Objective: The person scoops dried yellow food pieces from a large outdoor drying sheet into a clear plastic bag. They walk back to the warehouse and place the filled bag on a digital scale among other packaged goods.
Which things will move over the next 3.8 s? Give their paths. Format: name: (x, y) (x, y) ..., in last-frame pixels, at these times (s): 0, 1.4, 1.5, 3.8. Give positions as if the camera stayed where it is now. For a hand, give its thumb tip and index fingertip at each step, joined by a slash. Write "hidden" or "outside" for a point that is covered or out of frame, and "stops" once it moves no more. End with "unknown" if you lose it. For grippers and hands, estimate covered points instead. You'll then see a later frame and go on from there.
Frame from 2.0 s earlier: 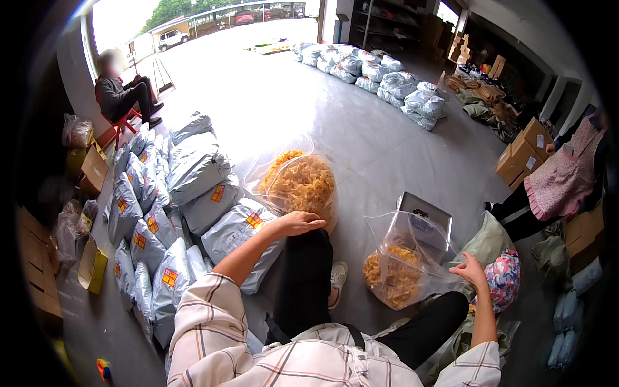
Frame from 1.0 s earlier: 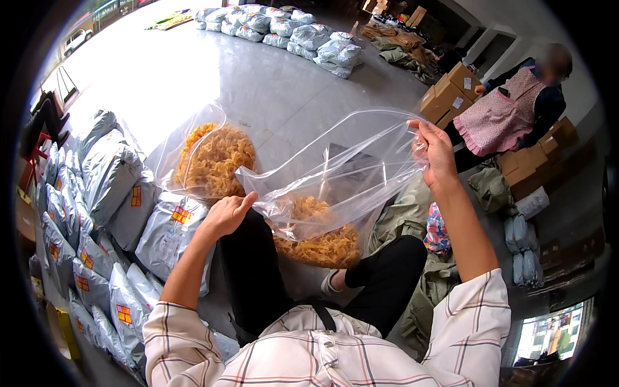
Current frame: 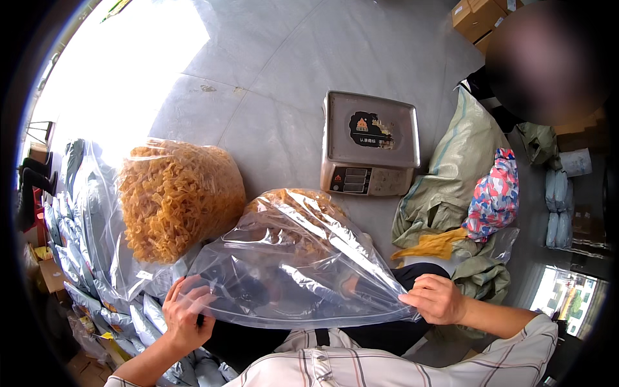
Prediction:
partly filled clear plastic bag: (295, 261) (307, 256) (306, 268) hidden
left hand: (206, 310)/(212, 300) (294, 350)/(296, 350) (297, 356)/(300, 353) (84, 66)/(86, 63)
right hand: (419, 302)/(405, 295) (388, 308)/(381, 302) (391, 301)/(381, 298) unknown

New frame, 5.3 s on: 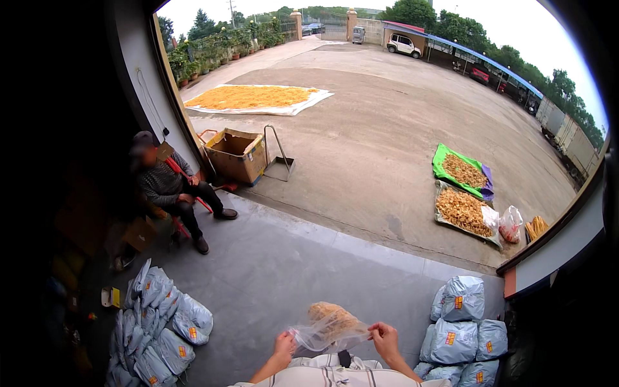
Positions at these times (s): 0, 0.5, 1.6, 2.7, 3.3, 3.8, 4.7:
partly filled clear plastic bag: (331, 327) (354, 257) (309, 239) (310, 179) (321, 148) (326, 138) (329, 116)
left hand: (296, 333)/(298, 335) (336, 251)/(337, 254) (289, 252)/(292, 253) (306, 187)/(308, 187) (313, 149)/(313, 151) (318, 140)/(318, 141) (324, 116)/(324, 118)
right hand: (377, 328)/(371, 330) (398, 267)/(398, 265) (387, 196)/(385, 196) (390, 145)/(389, 146) (392, 139)/(392, 141) (383, 111)/(382, 113) (377, 103)/(377, 105)

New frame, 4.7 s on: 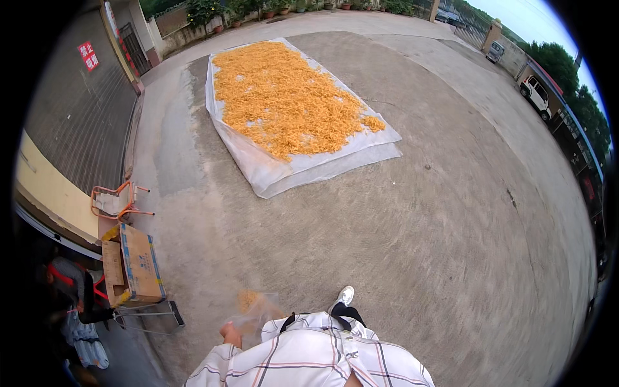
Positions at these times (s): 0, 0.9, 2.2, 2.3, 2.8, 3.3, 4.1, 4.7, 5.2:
partly filled clear plastic bag: (253, 312) (296, 235) (326, 179) (331, 175) (342, 172) (341, 170) (306, 136) (314, 130) (315, 136)
left hand: (227, 321)/(228, 323) (270, 237)/(266, 239) (314, 192)/(317, 191) (322, 189)/(323, 190) (344, 187)/(343, 188) (337, 181)/(336, 183) (315, 145)/(316, 146) (335, 128)/(337, 128) (330, 134)/(331, 133)
right hand: (384, 348)/(382, 346) (424, 267)/(422, 266) (421, 156)/(419, 158) (418, 150)/(416, 152) (403, 113)/(400, 114) (391, 113)/(389, 115) (371, 106)/(369, 108) (361, 115)/(358, 114) (336, 124)/(332, 114)

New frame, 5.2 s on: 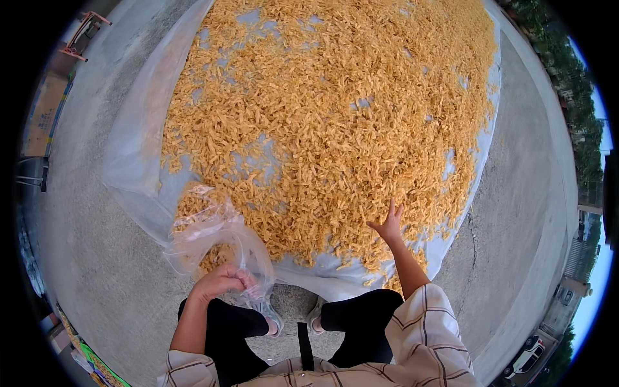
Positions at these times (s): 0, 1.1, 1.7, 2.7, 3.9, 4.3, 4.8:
partly filled clear plastic bag: (218, 242) (208, 237) (214, 238) (214, 241) (231, 251) (230, 254) (222, 278)
handful of dried yellow food pieces: hidden hidden hidden (315, 168) (328, 170) (315, 175) (320, 215)
left hand: (240, 290)/(247, 289) (187, 275)/(186, 259) (197, 276)/(200, 266) (232, 258)/(236, 250) (280, 288)/(287, 282) (252, 294)/(234, 276) (199, 258)/(212, 237)
right hand: (366, 225)/(394, 198) (391, 198)/(416, 182) (324, 192)/(339, 158) (316, 193)/(325, 157) (335, 163)/(325, 160) (320, 180)/(312, 173) (311, 215)/(294, 202)

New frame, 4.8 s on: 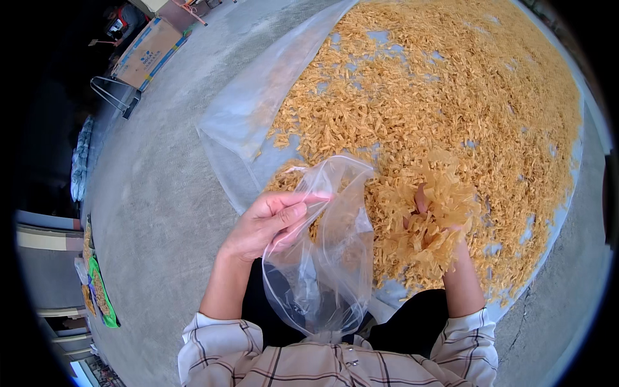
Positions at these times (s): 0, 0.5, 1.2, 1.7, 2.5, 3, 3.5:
partly filled clear plastic bag: (317, 242) (312, 225) (326, 219) (339, 213) (331, 213) (333, 214) (339, 213)
handful of dried yellow food pieces: (440, 213) (316, 230) hidden hidden hidden hidden hidden
handful of dried yellow food pieces: hidden hidden hidden (422, 172) (405, 187) (331, 204) hidden
left hand: (304, 208)/(325, 197) (292, 184)/(317, 173) (292, 169)/(304, 152) (312, 188)/(313, 160) (320, 181)/(322, 153) (312, 174)/(315, 149) (308, 175)/(310, 148)
right hand: (434, 209)/(417, 194) (320, 223)/(313, 223) (407, 165)/(418, 147) (408, 188)/(433, 153) (413, 196)/(420, 183) (337, 204)/(346, 189) (424, 206)/(449, 176)

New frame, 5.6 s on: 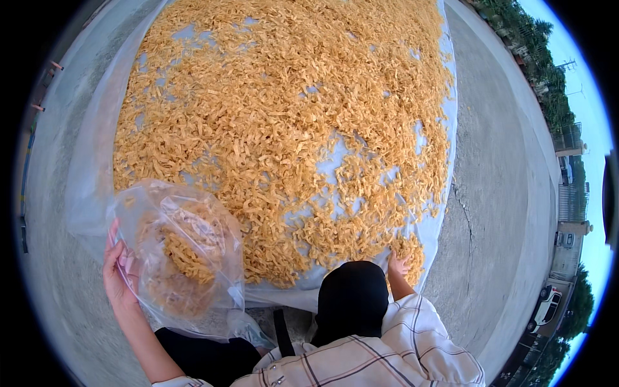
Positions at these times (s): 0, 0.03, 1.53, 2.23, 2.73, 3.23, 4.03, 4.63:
partly filled clear plastic bag: (181, 259) (175, 261) (171, 256) (169, 254) (173, 251) stops
large white drying sheet: (276, 135) (276, 135) (276, 135) (285, 139) (287, 131) (273, 115) (268, 112) (268, 116)
small clump of dried yellow food pieces: (409, 255) (402, 255) (366, 249) hidden hidden hidden hidden hidden
left hand: (116, 247)/(110, 226) (117, 246)/(111, 224) (121, 238)/(118, 219) (122, 237)/(118, 218) (121, 235)/(117, 215) (127, 234)/(121, 213) (131, 231)/(127, 208) (134, 226)/(130, 204)
right hand: (382, 246)/(401, 248) (386, 251)/(403, 256) (366, 250)/(379, 237) (375, 312)/(382, 303) (416, 280)/(415, 278) (396, 266)/(390, 234) (428, 286)/(420, 245) (433, 281)/(428, 273)

